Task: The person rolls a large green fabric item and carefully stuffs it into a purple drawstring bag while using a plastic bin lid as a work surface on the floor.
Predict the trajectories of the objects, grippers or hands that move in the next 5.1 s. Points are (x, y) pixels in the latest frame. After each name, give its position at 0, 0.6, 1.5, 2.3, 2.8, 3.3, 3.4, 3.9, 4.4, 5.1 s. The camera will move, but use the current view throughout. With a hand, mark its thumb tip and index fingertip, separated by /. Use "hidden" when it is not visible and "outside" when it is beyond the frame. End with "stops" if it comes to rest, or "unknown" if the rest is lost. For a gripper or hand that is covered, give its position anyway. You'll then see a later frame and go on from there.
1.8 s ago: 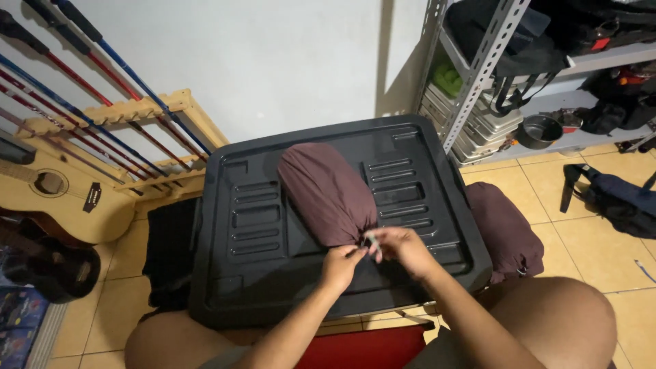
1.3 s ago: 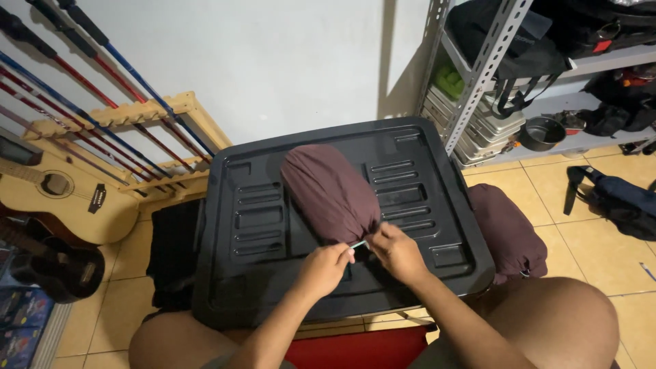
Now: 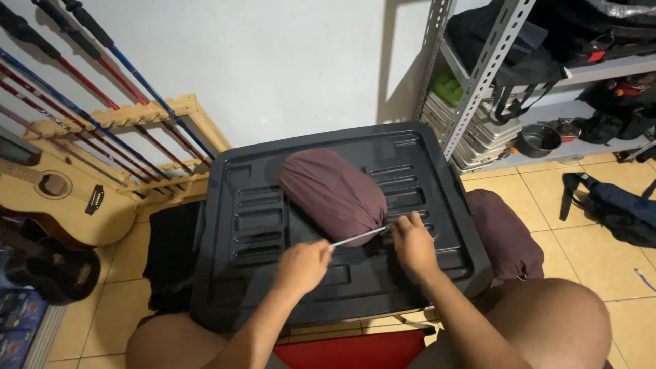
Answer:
purple drawstring bag: (334, 196) (333, 195) (331, 195) (333, 196) (332, 197) (333, 194) (333, 194) (334, 196) (332, 194) (327, 216)
left hand: (330, 250)/(329, 257) (385, 242)/(384, 211) (382, 239)/(383, 230) (345, 230)/(347, 201) (352, 233)/(348, 197) (368, 230)/(364, 201) (367, 232)/(364, 202) (365, 236)/(363, 204) (366, 234)/(363, 203) (315, 192)/(308, 178)
right hand: (393, 229)/(397, 228) (389, 229)/(389, 228) (395, 225)/(395, 223) (399, 235)/(399, 224) (377, 249)/(376, 246) (377, 240)/(383, 233) (376, 239)/(383, 232) (374, 239)/(379, 236) (380, 236)/(398, 222) (374, 250)/(379, 214)

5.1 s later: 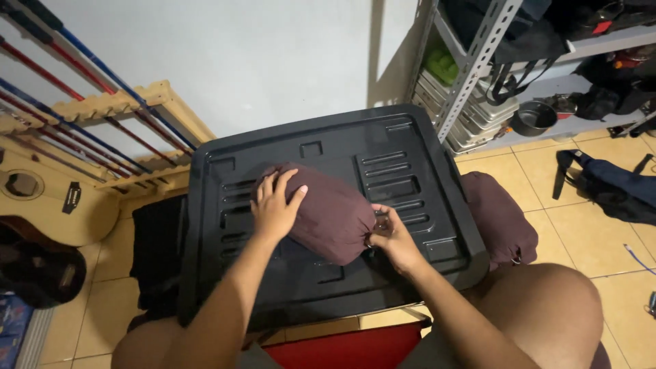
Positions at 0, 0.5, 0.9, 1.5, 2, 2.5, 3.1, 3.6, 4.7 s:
right hand: (367, 245)/(371, 207) (365, 234)/(378, 236) (373, 236)/(372, 235) (361, 237)/(359, 242) (362, 247)/(364, 243) (367, 240)/(373, 231) (366, 243)/(371, 231) (369, 238)/(374, 228) (378, 228)/(370, 237)

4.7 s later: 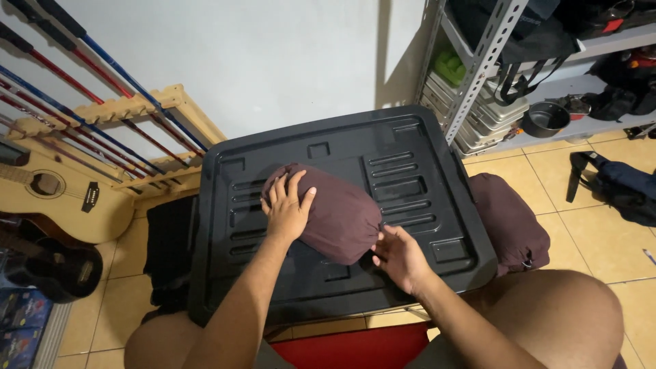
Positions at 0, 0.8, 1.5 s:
purple drawstring bag: (323, 213) (364, 241) (335, 259)
left hand: (312, 188)/(303, 174) (298, 228)/(286, 212) (334, 275)/(324, 224)
right hand: (384, 228)/(376, 237) (422, 197)/(422, 203) (358, 281)/(352, 218)

